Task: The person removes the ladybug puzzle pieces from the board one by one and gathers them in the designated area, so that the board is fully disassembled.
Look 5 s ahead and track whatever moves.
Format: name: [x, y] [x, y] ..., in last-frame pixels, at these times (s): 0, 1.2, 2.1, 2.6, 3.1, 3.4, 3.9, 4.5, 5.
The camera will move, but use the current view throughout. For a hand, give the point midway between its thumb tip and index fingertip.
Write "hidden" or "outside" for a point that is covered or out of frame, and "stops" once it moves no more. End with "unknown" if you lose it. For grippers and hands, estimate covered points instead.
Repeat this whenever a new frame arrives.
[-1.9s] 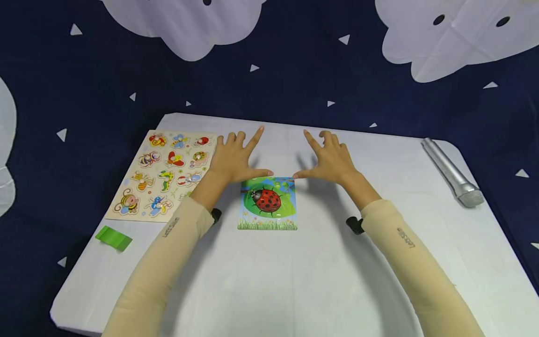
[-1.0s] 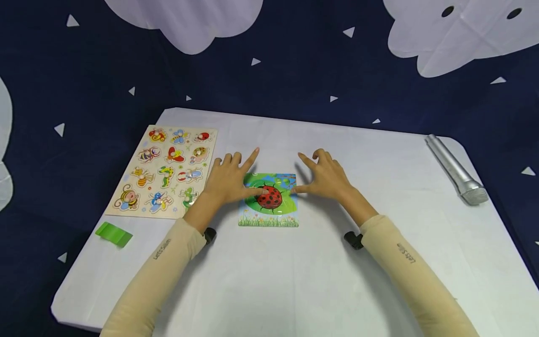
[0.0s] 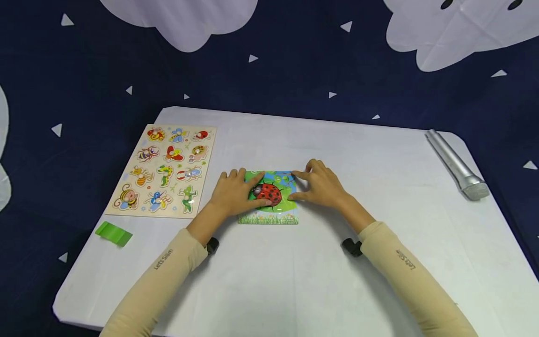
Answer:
blue and green corner puzzle piece: [286, 179] [286, 179] [286, 178] [284, 179] [282, 179] [292, 178] [345, 183] [382, 187] [384, 188]
right hand: [291, 185] [288, 186] [288, 185] [287, 184] [285, 183] [296, 181] [348, 186] [386, 190] [385, 189]

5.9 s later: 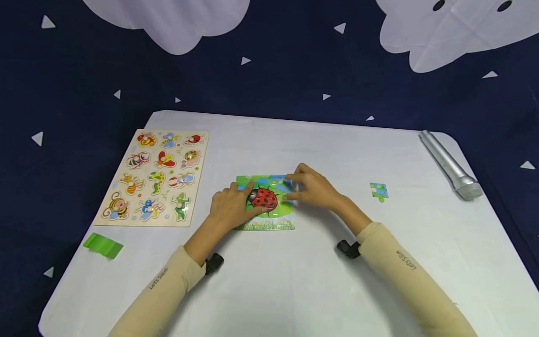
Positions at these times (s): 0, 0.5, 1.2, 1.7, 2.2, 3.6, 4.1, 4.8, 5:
blue, green and red edge puzzle piece: [264, 183] [264, 183] [264, 183] [264, 183] [264, 183] [262, 184] [261, 182] [313, 178] [333, 179]
right hand: [286, 189] [272, 190] [270, 190] [270, 191] [268, 189] [265, 192] [264, 187] [316, 180] [336, 181]

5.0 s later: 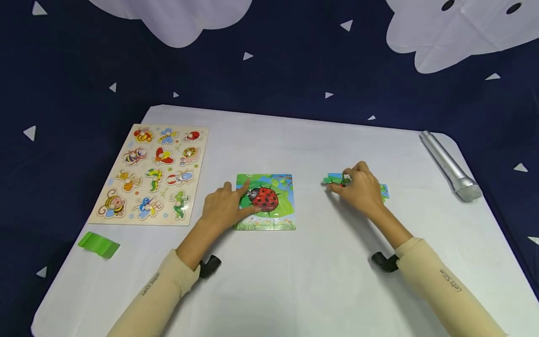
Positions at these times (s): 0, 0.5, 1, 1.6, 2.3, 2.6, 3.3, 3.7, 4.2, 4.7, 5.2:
blue, green and red edge puzzle piece: [335, 179] [351, 184] stops
green corner puzzle piece with ladybug eye: [243, 180] [243, 180] [243, 180] [243, 180] [243, 180] [243, 180] [247, 182] [245, 180] [246, 182] [246, 182] [278, 177]
left hand: [255, 195] [255, 196] [251, 197] [245, 197] stops
right hand: [338, 181] [355, 187] [348, 182] [277, 185] [253, 189] [252, 191] [252, 190] [252, 190] [254, 189] [255, 192] [282, 181]

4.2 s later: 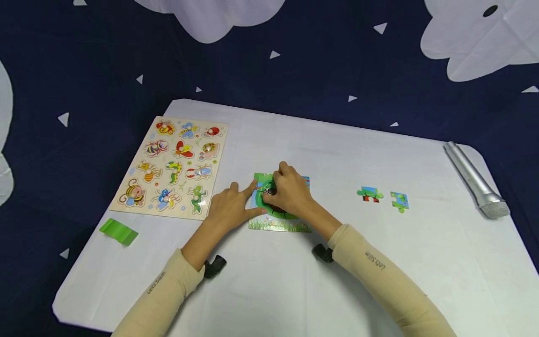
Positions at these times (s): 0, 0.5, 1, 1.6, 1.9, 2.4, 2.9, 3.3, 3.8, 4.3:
green corner puzzle piece with ladybug eye: [264, 181] [265, 181] [297, 179] [337, 186] [341, 187] stops
left hand: [262, 196] [262, 196] [262, 196] [262, 197] [262, 197] [263, 197] [282, 210] [286, 212] stops
right hand: [272, 189] [273, 192] [300, 183] [344, 188] [347, 189] [336, 190] [303, 205] stops

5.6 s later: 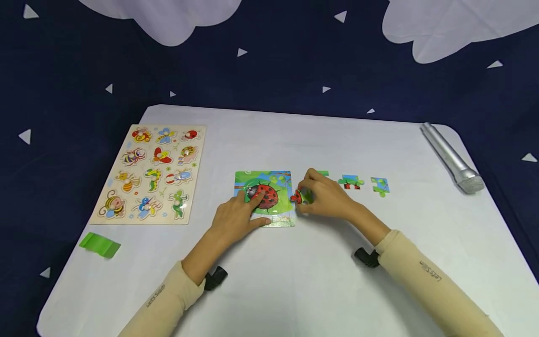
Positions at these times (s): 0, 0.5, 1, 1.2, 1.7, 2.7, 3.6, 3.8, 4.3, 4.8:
red and lime green edge puzzle piece: [302, 197] [346, 204] [381, 210] [386, 210] stops
left hand: [268, 208] [268, 208] [268, 208] [268, 208] [267, 208] [253, 205] [257, 206] stops
right hand: [299, 200] [344, 206] [376, 213] [381, 213] [378, 211] [274, 199] [262, 195] [263, 195] [263, 194] [265, 191]

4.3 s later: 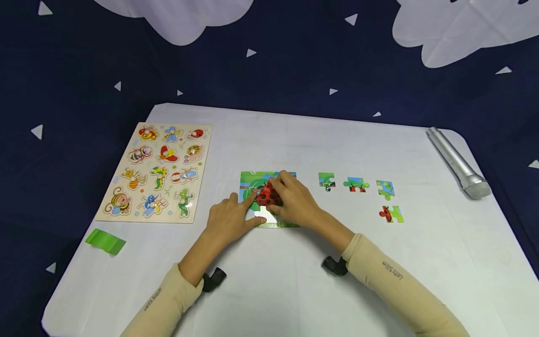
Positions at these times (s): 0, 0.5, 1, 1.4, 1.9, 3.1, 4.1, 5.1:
red black-spotted puzzle piece: [268, 195] [267, 195] [268, 197] [277, 197] [339, 204] hidden [360, 207] [360, 207]
left hand: [262, 205] [261, 203] [262, 203] [261, 203] [261, 203] [248, 207] stops
right hand: [268, 195] [270, 192] [269, 199] [280, 197] [339, 205] [306, 201] [248, 195] [257, 199]

